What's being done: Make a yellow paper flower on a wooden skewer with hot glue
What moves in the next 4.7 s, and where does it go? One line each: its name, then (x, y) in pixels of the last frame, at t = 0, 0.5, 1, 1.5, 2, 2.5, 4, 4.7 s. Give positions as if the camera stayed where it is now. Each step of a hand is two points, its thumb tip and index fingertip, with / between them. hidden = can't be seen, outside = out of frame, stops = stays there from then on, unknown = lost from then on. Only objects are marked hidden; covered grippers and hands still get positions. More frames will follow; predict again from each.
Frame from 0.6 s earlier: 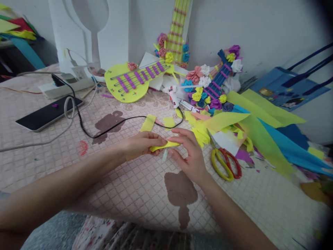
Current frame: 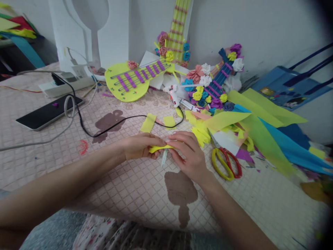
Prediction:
bundle of yellow paper petals: (163, 147) (163, 148) (161, 149) (164, 147) (163, 149) (164, 144) (169, 144) (169, 144)
small white spool of thread: (164, 159) (166, 160) (166, 160) (168, 154) (169, 159) (167, 150) (165, 155) (166, 154)
right hand: (173, 150)/(166, 144) (172, 151)/(166, 144) (170, 150)/(164, 151) (171, 146)/(168, 147) (172, 146)/(168, 147) (170, 152)/(171, 149) (173, 143)/(176, 141) (172, 143)/(173, 142)

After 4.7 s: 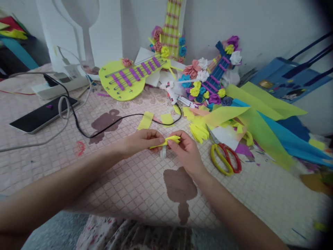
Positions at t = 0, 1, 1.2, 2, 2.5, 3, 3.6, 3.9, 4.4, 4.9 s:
bundle of yellow paper petals: (166, 142) (164, 140) (165, 141) (161, 131) (163, 131) (163, 134) (159, 126) stops
small white spool of thread: (163, 151) (163, 151) (162, 150) (162, 142) (163, 141) (163, 142) (164, 143) (161, 139) (161, 139) (163, 142)
scissors with red and yellow handles: (222, 151) (222, 151) (222, 151) (222, 151) (222, 151) (222, 151) (222, 151) (222, 151) (221, 150) (218, 161)
left hand: (167, 142)/(162, 147) (164, 144)/(164, 143) (164, 144)/(164, 143) (158, 134)/(158, 135) (160, 132)/(161, 134) (162, 134)/(161, 137) (156, 129)/(156, 129) (159, 128)/(157, 128) (159, 129)/(158, 130) (159, 129)/(159, 131)
right hand: (169, 141)/(170, 139) (172, 143)/(167, 143) (171, 144)/(168, 140) (163, 149)/(163, 149) (163, 148)/(166, 151) (163, 149)/(166, 150) (163, 148)/(165, 152) (180, 146)/(178, 138) (221, 155)/(226, 153) (214, 165)/(217, 153)

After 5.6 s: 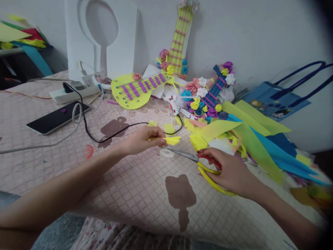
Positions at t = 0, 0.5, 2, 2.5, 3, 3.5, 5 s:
bundle of yellow paper petals: (166, 140) (167, 144) (166, 146) (167, 147) (169, 151) (171, 156) (171, 155)
small white spool of thread: (166, 153) (165, 158) (168, 163) stops
scissors with red and yellow handles: (205, 162) (204, 161) (209, 167) (219, 172) stops
left hand: (166, 142)/(164, 144) (166, 146)/(165, 147) (167, 147)/(164, 150) (168, 148)/(165, 150) (168, 152)/(168, 153) (170, 156)/(170, 156) (170, 156)/(168, 156)
right hand: (201, 169)/(200, 157) (202, 166)/(200, 154) (207, 170)/(208, 163) (185, 166)/(183, 159) (173, 158)/(172, 151) (180, 151)/(180, 149) (183, 154)/(183, 154)

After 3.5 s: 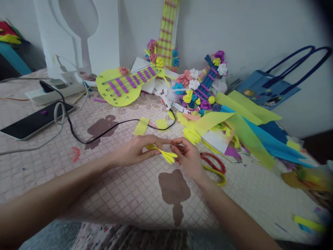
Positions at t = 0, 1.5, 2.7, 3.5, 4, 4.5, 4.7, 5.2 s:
bundle of yellow paper petals: (162, 152) (162, 152) (164, 150) (159, 144) (159, 145) (162, 142) (162, 143) (155, 140)
small white spool of thread: (158, 160) (158, 160) (177, 140) (221, 138) stops
left hand: (160, 152)/(161, 153) (160, 152)/(159, 153) (160, 149)/(162, 150) (162, 144)/(157, 150) (161, 141)/(160, 149) (158, 147)/(159, 144) (159, 148)/(156, 145) (158, 137)/(157, 144)
right hand: (172, 147)/(171, 145) (174, 149)/(174, 149) (187, 137)/(186, 133) (170, 140)/(169, 134) (165, 140)/(165, 139) (164, 140)/(165, 140) (164, 139)/(164, 140) (208, 168)/(207, 163)

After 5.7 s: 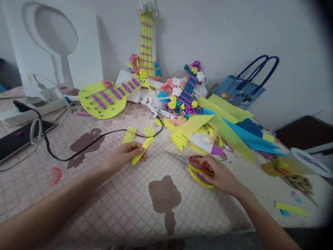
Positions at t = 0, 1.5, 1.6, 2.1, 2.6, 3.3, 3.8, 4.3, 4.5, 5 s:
bundle of yellow paper petals: (143, 150) (145, 152) (144, 153) (147, 154) (148, 156) (149, 157) (149, 155) stops
scissors with red and yellow handles: (195, 166) (193, 142) stops
left hand: (146, 149)/(143, 152) (146, 151)/(147, 153) (147, 150)/(148, 155) (150, 157)/(149, 161) (150, 155)/(152, 160) (151, 159)/(151, 157) (150, 157)/(149, 153) (148, 159)/(148, 155) (146, 159)/(147, 160) (145, 160)/(146, 161)
right hand: (204, 172)/(201, 166) (160, 146)/(161, 140) (155, 143)/(157, 138) (149, 148)/(147, 151) (152, 147)/(152, 147) (152, 147)/(153, 148) (153, 148)/(154, 147) (152, 150)/(152, 146) (153, 149)/(154, 142) (157, 151)/(151, 146)

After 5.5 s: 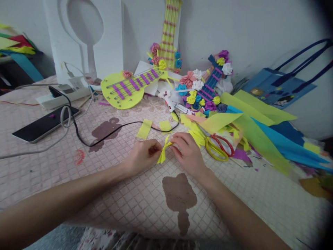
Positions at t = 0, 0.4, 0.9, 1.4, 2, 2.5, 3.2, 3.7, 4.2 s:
left hand: (160, 153)/(162, 154) (160, 153)/(161, 154) (158, 154)/(160, 153) (160, 154)/(160, 154) (158, 154)/(160, 153) (158, 153)/(161, 145) (158, 153)/(162, 145) (159, 153)/(163, 148) (160, 154)/(160, 151)
right hand: (174, 146)/(169, 143) (172, 147)/(168, 147) (164, 156)/(165, 147) (169, 155)/(163, 149) (166, 154)/(164, 154) stops

